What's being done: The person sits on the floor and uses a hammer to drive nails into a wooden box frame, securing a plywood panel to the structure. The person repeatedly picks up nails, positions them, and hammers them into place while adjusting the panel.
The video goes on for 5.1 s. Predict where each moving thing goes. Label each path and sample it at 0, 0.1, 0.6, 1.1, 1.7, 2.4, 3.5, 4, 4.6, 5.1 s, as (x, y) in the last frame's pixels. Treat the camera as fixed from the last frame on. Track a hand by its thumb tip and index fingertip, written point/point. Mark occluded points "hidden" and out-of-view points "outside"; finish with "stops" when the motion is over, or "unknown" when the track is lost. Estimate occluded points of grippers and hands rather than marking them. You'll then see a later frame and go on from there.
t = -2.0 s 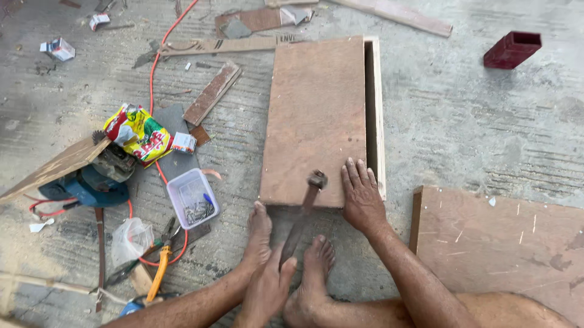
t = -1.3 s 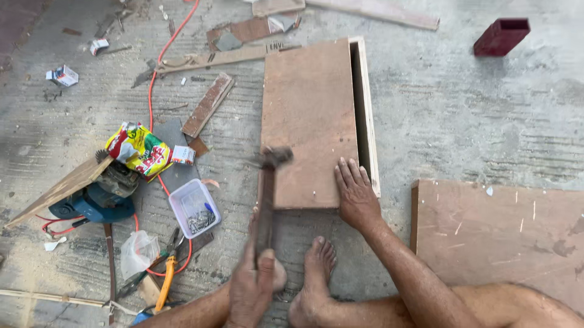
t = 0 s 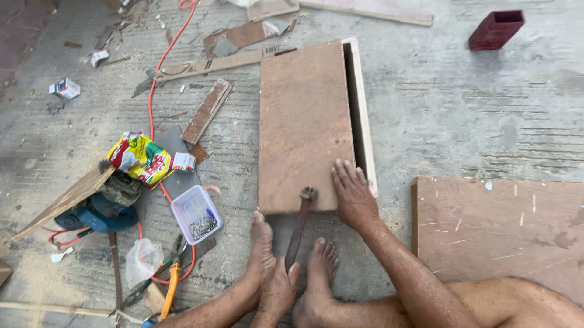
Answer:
claw hammer with dark handle: (297, 233) (293, 217) (293, 220) (291, 225) (233, 294) stops
left hand: (294, 255)/(262, 226) (297, 254)/(266, 222) (299, 249)/(266, 222) (300, 259)/(268, 234) (263, 225)/(262, 236) (223, 214)/(227, 213) (208, 204)/(209, 203) (224, 215)/(225, 214) (227, 218)/(223, 216) (225, 214)/(224, 212)
right hand: (350, 195)/(334, 166) (348, 192)/(333, 163) (349, 191)/(338, 163) (349, 197)/(337, 168) (340, 208)/(326, 177) (337, 208)/(332, 176) (321, 211)/(314, 185) (320, 213)/(313, 189) (317, 217)/(310, 191) (317, 212)/(310, 186)

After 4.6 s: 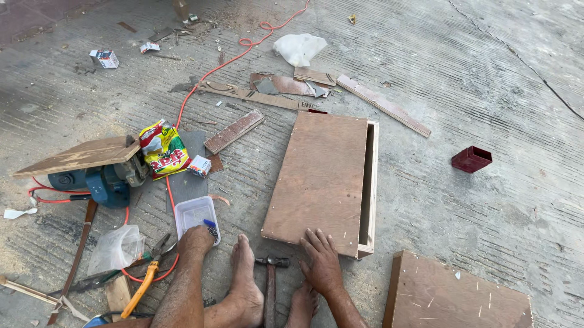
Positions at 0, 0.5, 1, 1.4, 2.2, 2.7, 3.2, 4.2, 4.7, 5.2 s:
small steel nail: hidden hidden hidden (298, 257) (297, 226) stops
left hand: (211, 237)/(205, 234) (213, 232)/(211, 230) (267, 231)/(266, 226) (301, 260)/(302, 257) (278, 243)/(280, 240) (280, 248)/(283, 243) (278, 247)/(283, 243) (294, 249)/(291, 249) (295, 250)/(294, 249) (292, 263)/(284, 252)
right hand: (301, 264)/(303, 237) (303, 260)/(304, 232) (286, 236)/(286, 218) (303, 257)/(304, 249) (299, 228)/(299, 225) (298, 232)/(299, 228) (297, 231)/(299, 228) (296, 232)/(297, 228) stops

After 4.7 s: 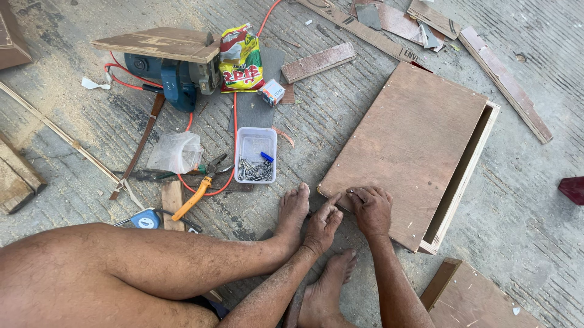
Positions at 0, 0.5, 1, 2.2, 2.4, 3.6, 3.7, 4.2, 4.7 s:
claw hammer with dark handle: (295, 307) (295, 307) (356, 297) (467, 271) (429, 258) (508, 281) (496, 258) (463, 243) (420, 223)
small steel nail: (349, 192) (349, 191) (343, 187) (337, 189) stops
left hand: (343, 213)/(340, 211) (338, 226)/(330, 210) (316, 235)/(294, 188) (318, 255)/(309, 210) (313, 251)/(299, 208) (320, 249)/(311, 201) (317, 232)/(304, 190) (315, 238)/(308, 220) (302, 240)/(300, 238)
right hand: (350, 194)/(353, 191) (348, 192)/(350, 189) (341, 191)/(343, 187) (336, 192)/(338, 189) (335, 193)/(338, 190) (359, 196)/(369, 169) stops

